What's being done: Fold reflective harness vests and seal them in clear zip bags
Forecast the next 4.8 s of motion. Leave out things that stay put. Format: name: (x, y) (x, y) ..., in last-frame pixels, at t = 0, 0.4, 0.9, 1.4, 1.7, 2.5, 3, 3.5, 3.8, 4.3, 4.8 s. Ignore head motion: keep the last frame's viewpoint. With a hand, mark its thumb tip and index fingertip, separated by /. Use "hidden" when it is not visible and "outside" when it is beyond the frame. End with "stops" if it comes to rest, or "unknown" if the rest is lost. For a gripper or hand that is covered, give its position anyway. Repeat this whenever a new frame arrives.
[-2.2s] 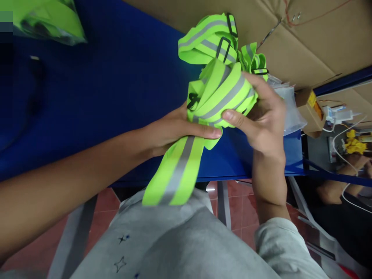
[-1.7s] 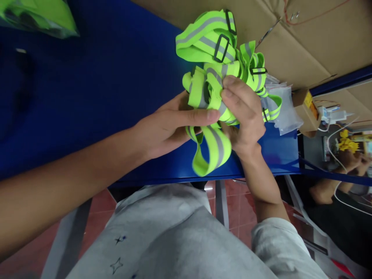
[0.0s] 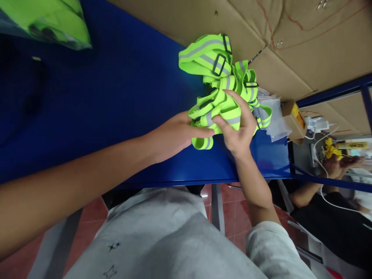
neon green reflective harness vest: (215, 115) (199, 107) (202, 110) (198, 100) (195, 96) (215, 99) (209, 90) (196, 84) (200, 88) (197, 82) (206, 88)
clear zip bag: hidden hidden hidden hidden (274, 117) (259, 62) (248, 79) (243, 83) (240, 93) (231, 77) (239, 73)
left hand: (222, 134)/(224, 120) (225, 114)/(224, 101) (216, 120)/(208, 98) (210, 114)/(197, 90) (208, 103)/(192, 83) (219, 101)/(216, 86) (214, 96)/(207, 81) (205, 87)/(187, 73) (209, 101)/(188, 83) (198, 69)/(195, 73) (201, 81)/(193, 84)
right hand: (218, 122)/(221, 93) (193, 130)/(192, 120) (231, 118)/(232, 102) (292, 90)/(281, 87) (263, 106)/(263, 111) (244, 98)/(244, 90) (231, 96)/(226, 97) (217, 107)/(219, 101) (207, 111)/(213, 105) (195, 122)/(191, 126) (215, 105)/(202, 105)

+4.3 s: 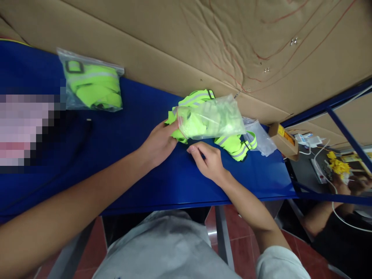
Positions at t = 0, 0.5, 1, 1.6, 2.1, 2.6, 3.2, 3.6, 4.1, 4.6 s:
neon green reflective harness vest: (189, 124) (195, 127) (196, 125) (193, 123) (190, 121) (196, 117) (183, 121) (171, 121) (188, 143) (186, 153)
clear zip bag: (212, 119) (216, 116) (215, 111) (198, 109) (187, 99) (197, 106) (175, 114) (178, 123) (196, 144) (189, 147)
left hand: (188, 118)/(187, 118) (190, 124)/(187, 124) (194, 131)/(190, 118) (198, 133)/(194, 123) (187, 120)/(192, 120) (204, 143)/(202, 131) (196, 129)/(194, 123) (199, 133)/(202, 130) (202, 150)/(199, 116) (199, 131)/(197, 134)
right hand: (189, 151)/(187, 154) (201, 138)/(195, 137) (206, 136)/(200, 135) (204, 135)/(209, 139) (204, 135)/(206, 132) (202, 135)/(206, 134) (199, 138)/(204, 135) (214, 128)/(193, 126) (217, 136)/(207, 139) (206, 142)/(207, 133)

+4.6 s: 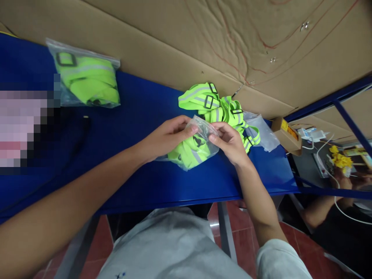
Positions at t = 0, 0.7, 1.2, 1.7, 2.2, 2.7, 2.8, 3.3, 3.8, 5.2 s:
neon green reflective harness vest: (189, 150) (186, 167) (178, 174) (176, 161) (173, 162) (169, 153) (170, 150) (177, 156) (180, 160) (183, 174)
clear zip bag: (192, 144) (194, 161) (188, 168) (182, 156) (181, 155) (175, 143) (175, 140) (181, 145) (183, 151) (187, 167)
left hand: (203, 127)/(200, 130) (207, 141)/(204, 125) (209, 152)/(208, 152) (202, 127)/(196, 134) (198, 125)/(194, 134) (187, 108)/(187, 119) (184, 105)/(185, 117) (186, 110)/(185, 123) (190, 113)/(188, 127) (198, 133)/(193, 143)
right hand: (209, 138)/(210, 129) (210, 144)/(207, 136) (209, 140)/(204, 139) (206, 143)/(206, 149) (206, 140)/(207, 149) (208, 141)/(210, 143) (209, 140)/(211, 141) (208, 134)/(211, 139) (207, 135)/(210, 139) (199, 144)/(202, 147)

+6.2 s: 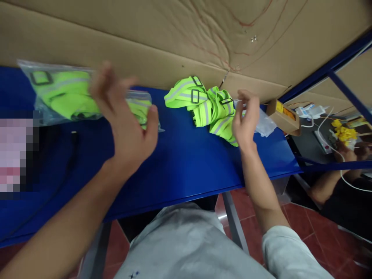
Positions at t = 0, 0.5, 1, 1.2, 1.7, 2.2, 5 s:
neon green reflective harness vest: (186, 92) (186, 92) (186, 92) (181, 95) (189, 67) (259, 69) (202, 123)
left hand: (154, 109)/(136, 78) (188, 144)/(194, 142) (189, 145)/(193, 147) (187, 143)/(190, 144) (178, 119)/(158, 100) (199, 150)/(190, 130) unknown
right hand: (243, 103)/(237, 93) (242, 104)/(237, 100) (196, 110)/(195, 96) (185, 110)/(178, 78) (202, 71)/(193, 50) outside/(273, 2) outside/(358, 119)

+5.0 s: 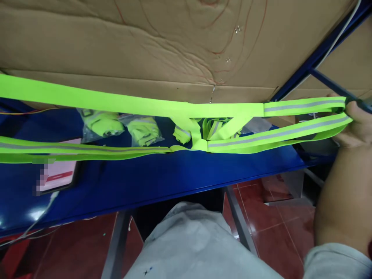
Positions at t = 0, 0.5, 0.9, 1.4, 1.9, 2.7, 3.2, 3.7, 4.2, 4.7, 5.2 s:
neon green reflective harness vest: (195, 128) (193, 153) (194, 162) (190, 175) (190, 179) (180, 158) (181, 155) (172, 155) (169, 145) (168, 144) (164, 143)
right hand: (344, 92)/(323, 105) (297, 126)/(286, 127) (265, 142)/(264, 115) (216, 157)/(205, 132) (192, 185)/(188, 139) (184, 129)/(179, 131) (189, 124)/(177, 129) (174, 130)/(172, 118) (157, 103)/(181, 121) (163, 106)/(175, 112) (158, 114)/(156, 108)

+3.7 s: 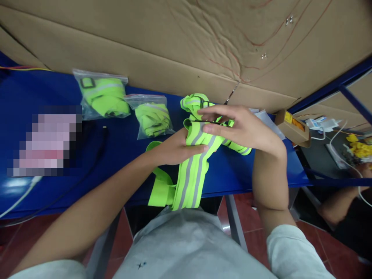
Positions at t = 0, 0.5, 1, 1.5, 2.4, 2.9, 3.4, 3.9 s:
neon green reflective harness vest: (193, 159) (191, 146) (189, 144) (183, 142) (181, 150) (186, 144) (210, 130) (197, 130)
right hand: (203, 130)/(198, 114) (193, 95)/(209, 120) (197, 98)/(203, 108) (187, 108)/(183, 98) (178, 130)/(177, 114) (184, 116)/(200, 127) (220, 87)/(214, 103) (200, 109)/(190, 85)

